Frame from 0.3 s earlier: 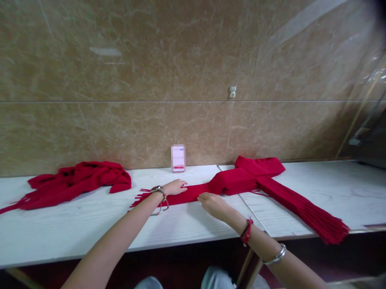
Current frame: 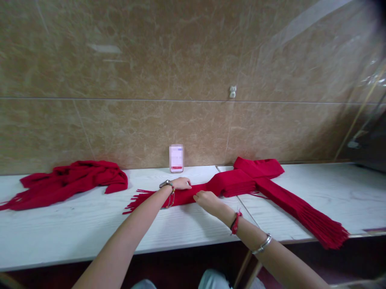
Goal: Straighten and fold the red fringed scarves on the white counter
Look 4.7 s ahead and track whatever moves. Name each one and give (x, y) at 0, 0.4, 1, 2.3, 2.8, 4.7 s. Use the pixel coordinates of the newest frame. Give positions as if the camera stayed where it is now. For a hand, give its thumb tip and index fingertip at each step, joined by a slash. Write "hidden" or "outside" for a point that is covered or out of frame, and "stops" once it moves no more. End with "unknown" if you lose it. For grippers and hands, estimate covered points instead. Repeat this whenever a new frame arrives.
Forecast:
red fringed scarf: (216, 188) (213, 186) (212, 186) (238, 179) (233, 181) (168, 190)
left hand: (190, 188)/(191, 187) (188, 188)/(189, 189) (187, 188)/(188, 187) (243, 186)/(238, 169) (231, 190)/(229, 175) (172, 207)/(174, 181)
right hand: (200, 200)/(197, 201) (195, 199)/(192, 197) (192, 196)/(192, 196) (254, 177)/(244, 169) (247, 180)/(237, 174) (190, 193)/(185, 184)

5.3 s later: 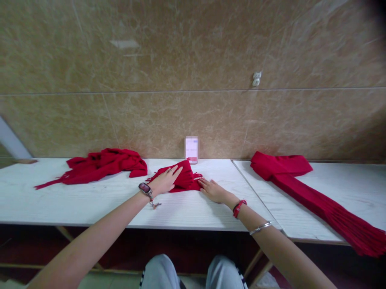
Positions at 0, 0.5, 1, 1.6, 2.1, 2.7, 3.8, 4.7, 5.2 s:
red fringed scarf: (179, 177) (173, 177) (172, 181) (168, 182) (154, 187) (158, 184) stops
left hand: (173, 184)/(182, 168) (161, 180)/(170, 167) (162, 188)/(169, 173) (150, 179)/(161, 172) (125, 187)/(139, 179) (188, 192)/(194, 183) (208, 185)/(215, 188) (216, 199)/(224, 192) (216, 198)/(225, 192)
right hand: (201, 190)/(197, 182) (221, 191)/(216, 183) (227, 187)/(222, 178) (206, 190)/(201, 182) (233, 192)/(227, 183) (223, 191)/(216, 188) (237, 193)/(228, 191) (229, 185)/(224, 179) (249, 182)/(246, 176)

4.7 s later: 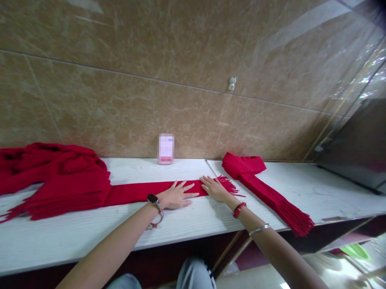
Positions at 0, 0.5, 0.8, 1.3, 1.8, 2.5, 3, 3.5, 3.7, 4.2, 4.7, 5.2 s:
left hand: (191, 203)/(199, 195) (191, 202)/(199, 195) (185, 190)/(189, 181) (184, 192)/(186, 182) (182, 191)/(184, 182) (144, 195)/(140, 186) (146, 199)/(142, 188) (141, 197)/(139, 186) (139, 196)/(138, 186) (138, 194)/(139, 184) (103, 187)/(104, 178) (101, 188)/(104, 178)
right hand: (203, 186)/(199, 180) (220, 182)/(218, 176) (199, 182)/(196, 175) (221, 186)/(218, 182) (193, 186)/(192, 179) (194, 186)/(191, 179) (172, 196)/(168, 186) (168, 193)/(164, 184) (150, 195)/(148, 185) (189, 192)/(184, 186) (119, 199)/(121, 187) (175, 193)/(172, 185)

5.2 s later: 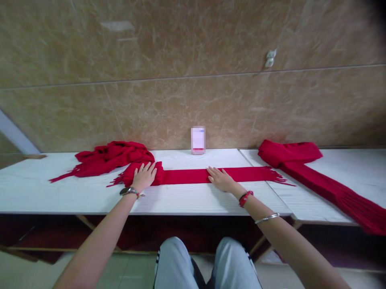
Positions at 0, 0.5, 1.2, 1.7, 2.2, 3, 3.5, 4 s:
left hand: (154, 170)/(155, 163) (195, 177)/(196, 168) (197, 176)/(198, 170) (215, 174)/(216, 168) (218, 178)/(221, 177) (220, 180)/(223, 183) (216, 178)/(222, 174) (212, 172)/(215, 166)
right hand: (210, 177)/(207, 170) (203, 176)/(200, 168) (248, 171)/(244, 166) (260, 173)/(256, 170) (246, 179)/(236, 176) (248, 180)/(239, 178) (240, 181)/(237, 173) (240, 172)/(240, 164)

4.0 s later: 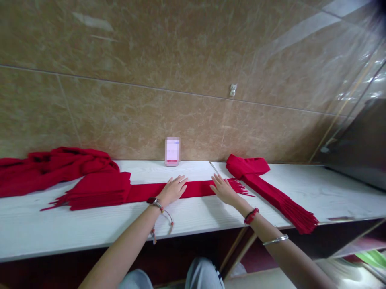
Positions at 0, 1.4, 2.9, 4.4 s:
red fringed scarf: (140, 193) (137, 193) (133, 196) (109, 189)
left hand: (185, 186)/(188, 180) (171, 191)/(169, 183) (80, 187)/(81, 187) (80, 170)/(86, 169)
right hand: (211, 186)/(211, 178) (182, 188)/(180, 180) (134, 185)/(132, 183) (122, 168)/(116, 163)

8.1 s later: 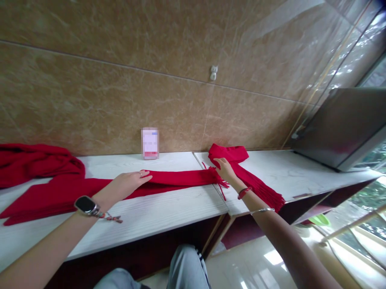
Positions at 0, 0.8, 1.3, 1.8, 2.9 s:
left hand: (136, 180)/(151, 179) (131, 182)/(148, 176) (137, 190)/(155, 183) (165, 191)/(170, 182) (181, 183)/(184, 176)
right hand: (217, 167)/(212, 160) (213, 169)/(207, 167) (212, 182)/(205, 169) (219, 176)/(214, 176) (213, 168)/(208, 168)

